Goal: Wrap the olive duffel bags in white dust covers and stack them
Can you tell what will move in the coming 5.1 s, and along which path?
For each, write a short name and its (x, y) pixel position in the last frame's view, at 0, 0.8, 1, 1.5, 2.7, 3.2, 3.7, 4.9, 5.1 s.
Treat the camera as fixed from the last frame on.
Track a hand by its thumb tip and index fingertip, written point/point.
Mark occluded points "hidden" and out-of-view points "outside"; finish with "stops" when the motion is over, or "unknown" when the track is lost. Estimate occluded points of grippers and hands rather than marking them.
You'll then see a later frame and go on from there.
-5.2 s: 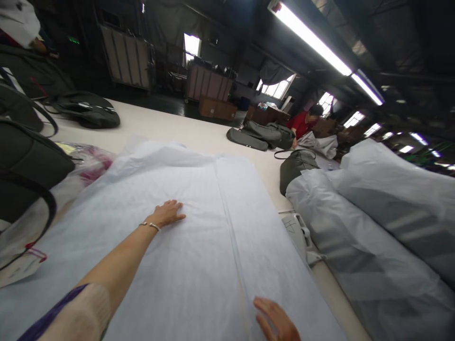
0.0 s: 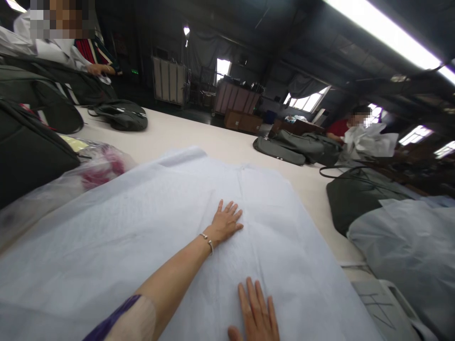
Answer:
piece of clear tape: hidden hidden hidden hidden hidden outside (303, 247) (226, 203) (230, 202)
left hand: (243, 224)/(242, 212) (247, 234)/(246, 218) (249, 238)/(246, 219) (249, 227)/(241, 213) (237, 219)/(236, 209) (240, 219)/(239, 212) stops
right hand: (226, 321)/(242, 289) (234, 297)/(247, 269) (234, 304)/(250, 276) (233, 311)/(251, 282) outside outside (309, 252)/(306, 254) (226, 200)/(236, 203) (235, 194)/(241, 198)

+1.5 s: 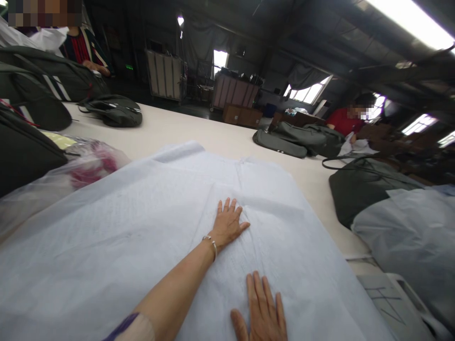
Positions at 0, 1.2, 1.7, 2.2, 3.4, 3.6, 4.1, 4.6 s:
piece of clear tape: hidden hidden outside (307, 243) (225, 198) stops
left hand: (249, 223)/(241, 208) (237, 214)/(235, 205) (239, 214)/(239, 208) (240, 216)/(239, 210) (242, 217)/(240, 211) (241, 216)/(239, 212) (243, 215)/(240, 204) outside
right hand: (233, 309)/(252, 279) outside outside (314, 248)/(310, 249) (225, 195)/(235, 198) (234, 189)/(240, 193) unknown

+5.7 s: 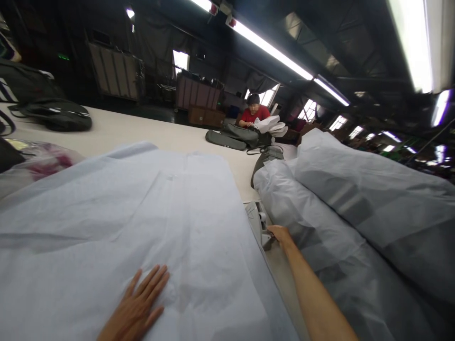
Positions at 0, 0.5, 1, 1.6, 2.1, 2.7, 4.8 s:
piece of clear tape: hidden (277, 228) (226, 237) (154, 249) (156, 247) (156, 250) hidden
left hand: (162, 303)/(172, 278) (162, 304)/(172, 277) (160, 313)/(172, 276) (164, 313)/(171, 277) (165, 313)/(171, 277) (167, 311)/(171, 277) outside
right hand: (266, 221)/(268, 228) (281, 233)/(281, 238) unknown

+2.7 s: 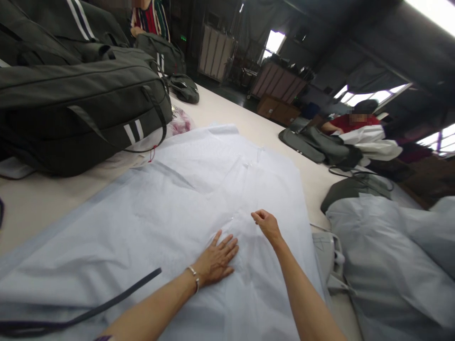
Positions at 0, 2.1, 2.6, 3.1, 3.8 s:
piece of clear tape: hidden hidden (349, 296) (358, 327) (222, 318)
left hand: (235, 268)/(240, 246) outside outside outside outside
right hand: (251, 214)/(253, 218) (351, 273)/(347, 279) (357, 293)/(358, 300) (347, 319)/(344, 312) (222, 315)/(227, 306)

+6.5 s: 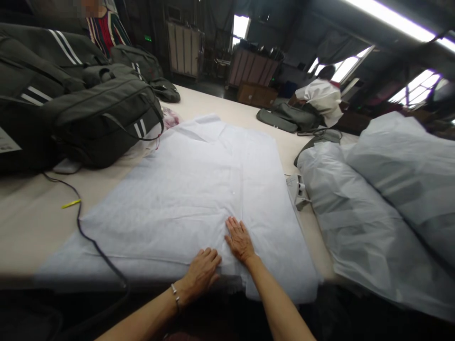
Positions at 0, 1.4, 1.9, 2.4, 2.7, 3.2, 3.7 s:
piece of clear tape: hidden hidden (307, 199) (267, 230) (226, 261) (218, 259) (222, 258)
right hand: (227, 236)/(226, 221) (312, 195)/(310, 197) (308, 197)/(308, 201) unknown

